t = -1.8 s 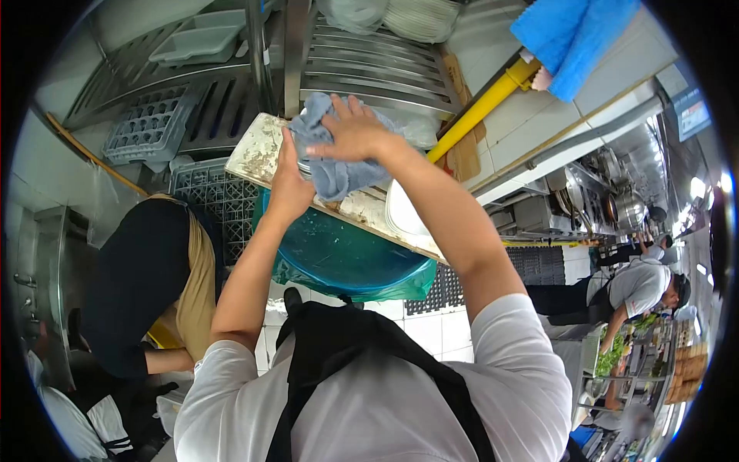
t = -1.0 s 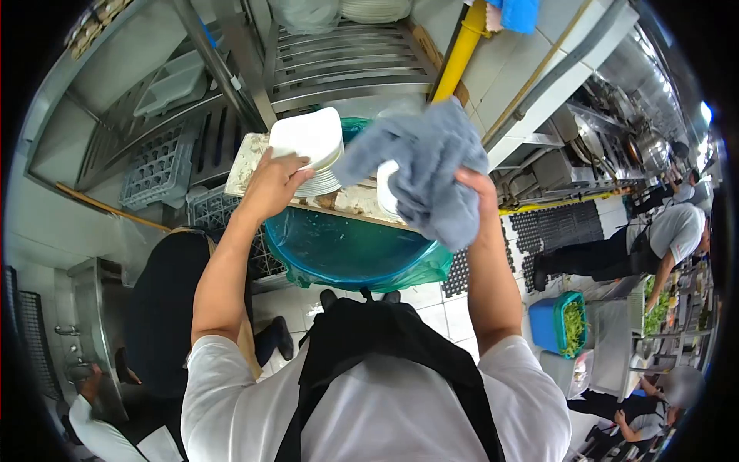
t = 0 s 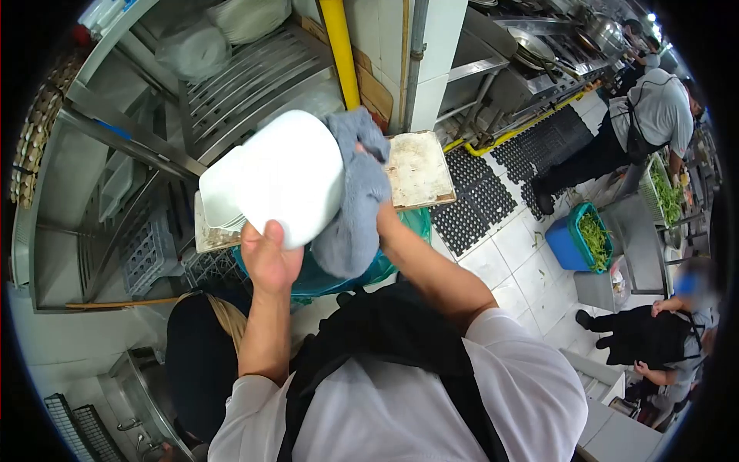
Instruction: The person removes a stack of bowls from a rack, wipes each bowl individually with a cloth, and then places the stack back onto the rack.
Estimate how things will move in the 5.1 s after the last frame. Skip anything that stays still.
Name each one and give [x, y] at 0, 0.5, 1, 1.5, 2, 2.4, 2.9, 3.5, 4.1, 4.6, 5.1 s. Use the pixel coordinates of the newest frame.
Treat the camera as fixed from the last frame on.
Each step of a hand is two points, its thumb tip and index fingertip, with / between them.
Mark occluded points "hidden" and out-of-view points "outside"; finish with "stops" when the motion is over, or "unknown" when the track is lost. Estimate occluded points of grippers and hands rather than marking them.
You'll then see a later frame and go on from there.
gray-blue cloth: [358, 202] [459, 231] [325, 179] [225, 188] [218, 202] [384, 202] [278, 180] [374, 242] [457, 227] [245, 173] [225, 187]
white square bowl: [289, 179] [339, 165] [306, 177] [306, 177] [306, 177] [306, 177] [306, 177] [306, 177] hidden hidden hidden
white square bowl: [221, 188] [221, 188] [221, 188] [221, 188] [221, 188] [232, 182] [267, 170] [328, 153] [343, 168] [347, 166] [352, 164]
left hand: [268, 224]/[272, 179] [354, 198]/[355, 179] [307, 212]/[281, 180] [239, 219]/[187, 210] [237, 215]/[217, 196] [248, 211]/[243, 199] [291, 235]/[295, 217] [318, 197]/[325, 180] [345, 206]/[349, 186] [247, 223]/[200, 213] [243, 216]/[194, 210]
right hand: [348, 149]/[334, 141] [475, 208]/[458, 200] [319, 201]/[317, 170] [218, 225]/[220, 186] [238, 219]/[223, 205] [413, 203]/[395, 180] [294, 242]/[285, 198] [381, 236]/[373, 221] [468, 219]/[455, 212] [247, 207]/[238, 157] [223, 227]/[225, 190]

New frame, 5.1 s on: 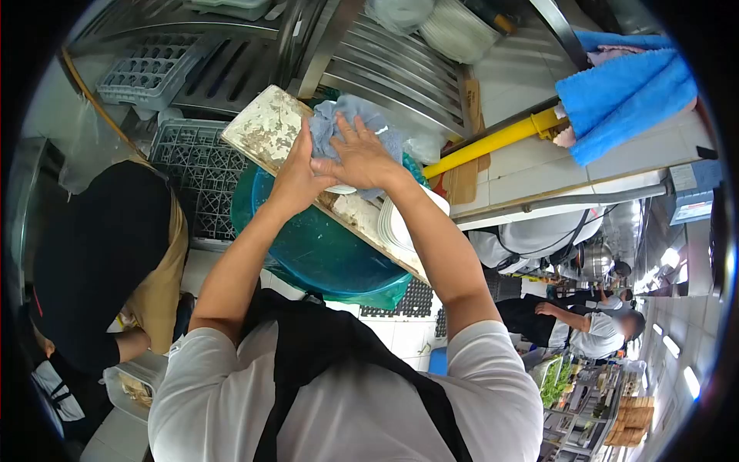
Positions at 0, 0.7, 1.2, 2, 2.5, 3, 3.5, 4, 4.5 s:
gray-blue cloth: [349, 134] [444, 244] [467, 255] [425, 309] [454, 320] [451, 200] [345, 153] [389, 201] [454, 286]
white square bowl: [353, 141] [360, 141] [418, 169] [453, 210] [428, 217] [431, 214] stops
left hand: [342, 176]/[304, 115] [350, 180]/[351, 163] [409, 219]/[403, 198] [447, 236]/[445, 229] [419, 252]/[427, 238] [363, 206]/[362, 160] [323, 171]/[302, 122] [339, 173]/[344, 147] [372, 193]/[376, 169]
right hand: [315, 163]/[335, 131] [474, 253]/[460, 215] [432, 294]/[460, 248] [444, 307]/[420, 285] [478, 334]/[457, 307] [445, 223]/[447, 186] [320, 170]/[335, 143] [413, 217]/[397, 191] [467, 313]/[452, 277]

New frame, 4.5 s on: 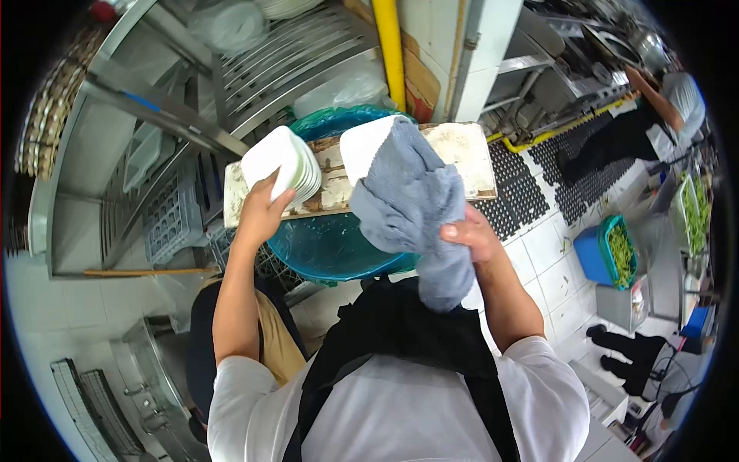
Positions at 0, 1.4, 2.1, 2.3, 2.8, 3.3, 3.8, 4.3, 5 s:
gray-blue cloth: [413, 208] [471, 245] [267, 171] [274, 168] [260, 214] [413, 237] [349, 193] [352, 241] [479, 235]
white square bowl: [270, 163] [381, 148] [391, 144] [391, 144] [391, 144] [391, 144] [391, 144] [391, 144] hidden
white square bowl: hidden [268, 166] [268, 166] [268, 166] [268, 166] [274, 166] [285, 159] [274, 181] [380, 145]
left hand: [295, 188]/[287, 168] [391, 188]/[397, 165] [278, 200]/[228, 191] [282, 199]/[234, 187] [287, 201]/[258, 181] [287, 195]/[283, 184] [294, 193]/[298, 176] [248, 238]/[254, 191] [395, 185]/[397, 167]
right hand: [442, 229]/[418, 195] [486, 240]/[464, 221] [233, 169]/[236, 131] [262, 189]/[258, 157] [257, 211]/[253, 206] [448, 246]/[414, 205] [344, 261]/[341, 206] [345, 164]/[322, 174] [477, 243]/[485, 201]

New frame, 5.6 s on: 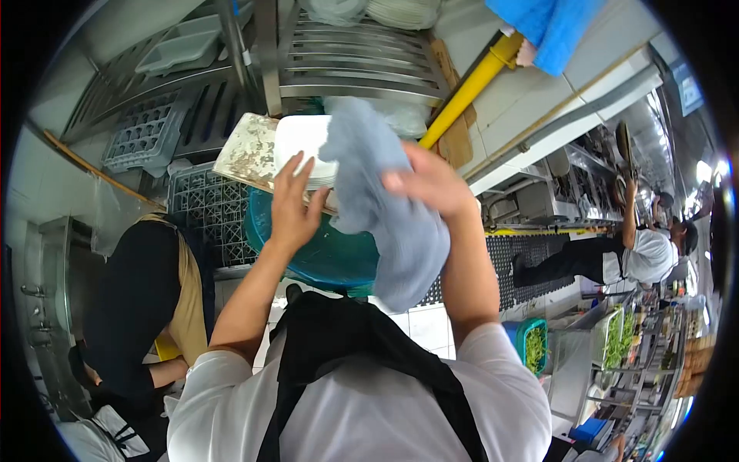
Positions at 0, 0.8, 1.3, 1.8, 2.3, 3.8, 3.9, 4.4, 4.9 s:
gray-blue cloth: [381, 202] [288, 159] [382, 266] [413, 212] [408, 213] [304, 150] [304, 152] [297, 165] [472, 245]
white square bowl: [303, 146] [303, 146] [318, 144] [352, 144] [391, 155] [416, 174] stops
white square bowl: hidden hidden hidden [314, 137] [314, 137] [314, 137] [314, 137] [314, 137] [330, 148]
left hand: [323, 191]/[311, 159] [300, 172]/[260, 141] [313, 182]/[314, 164] [353, 172]/[354, 165] [363, 199]/[383, 171] [307, 180]/[267, 141] [303, 181]/[265, 142] [298, 181]/[287, 157] [321, 181]/[321, 167]
right hand: [382, 179]/[361, 152] [287, 169]/[288, 158] [418, 273]/[388, 248] [397, 260]/[413, 207] [402, 195]/[410, 168] [287, 156]/[302, 116] [287, 165]/[301, 127] [300, 166]/[292, 153] [509, 260]/[497, 227]

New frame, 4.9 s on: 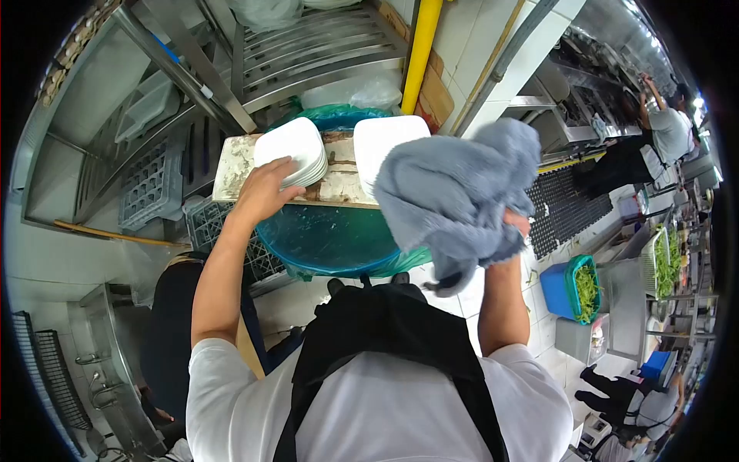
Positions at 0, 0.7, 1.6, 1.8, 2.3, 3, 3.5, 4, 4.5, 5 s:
gray-blue cloth: [456, 199] [379, 143] [487, 231] [456, 212] [287, 141] [280, 170] [387, 250] [374, 181] [381, 188] [472, 255]
white square bowl: [289, 148] hidden [394, 144] [404, 145] [404, 145] [404, 145] [404, 145] [404, 145] [404, 145] hidden
white square bowl: hidden hidden [285, 148] [285, 148] [285, 148] [285, 148] [293, 148] [301, 137] [298, 136] [403, 135]
left hand: [298, 179]/[295, 166] [365, 231]/[367, 198] [402, 183]/[404, 165] [398, 182]/[404, 156] [295, 179]/[247, 158] [291, 182]/[270, 155] [297, 184]/[299, 166] [307, 176]/[311, 169] [296, 212]/[294, 152] [412, 171]/[417, 153]
right hand: [501, 204]/[481, 170] [393, 186]/[412, 123] [501, 245]/[496, 225] [473, 245]/[471, 203] [267, 139]/[264, 105] [266, 171]/[267, 166] [421, 283]/[388, 254] [332, 257]/[331, 199] [391, 137]/[361, 129] [485, 257]/[475, 231]

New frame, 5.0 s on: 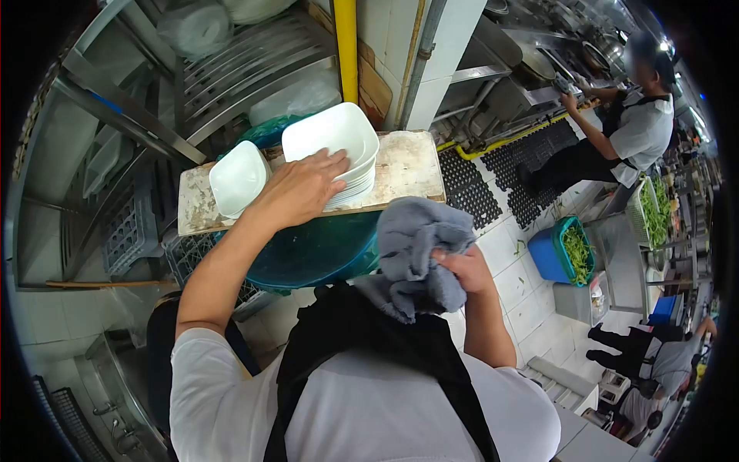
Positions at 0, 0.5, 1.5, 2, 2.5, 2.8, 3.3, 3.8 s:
gray-blue cloth: [420, 252] [382, 241] [230, 182] [232, 252] [313, 254] [213, 204] [282, 233] [401, 241]
white square bowl: [238, 178] [238, 178] [238, 178] [238, 178] [233, 176] [224, 186] [202, 213] [325, 135]
left hand: [341, 177]/[346, 156] [331, 191]/[330, 160] [245, 210]/[210, 194] [250, 209]/[242, 195] [249, 197]/[244, 185] [256, 249]/[247, 234] [183, 264]/[186, 216] [340, 174]/[342, 157]
right hand: [433, 253]/[421, 226] [406, 263]/[392, 215] [225, 209]/[234, 187] [253, 267]/[244, 244] [344, 308]/[316, 266] [230, 267]/[228, 234] [271, 192]/[259, 184] [412, 251]/[400, 228]

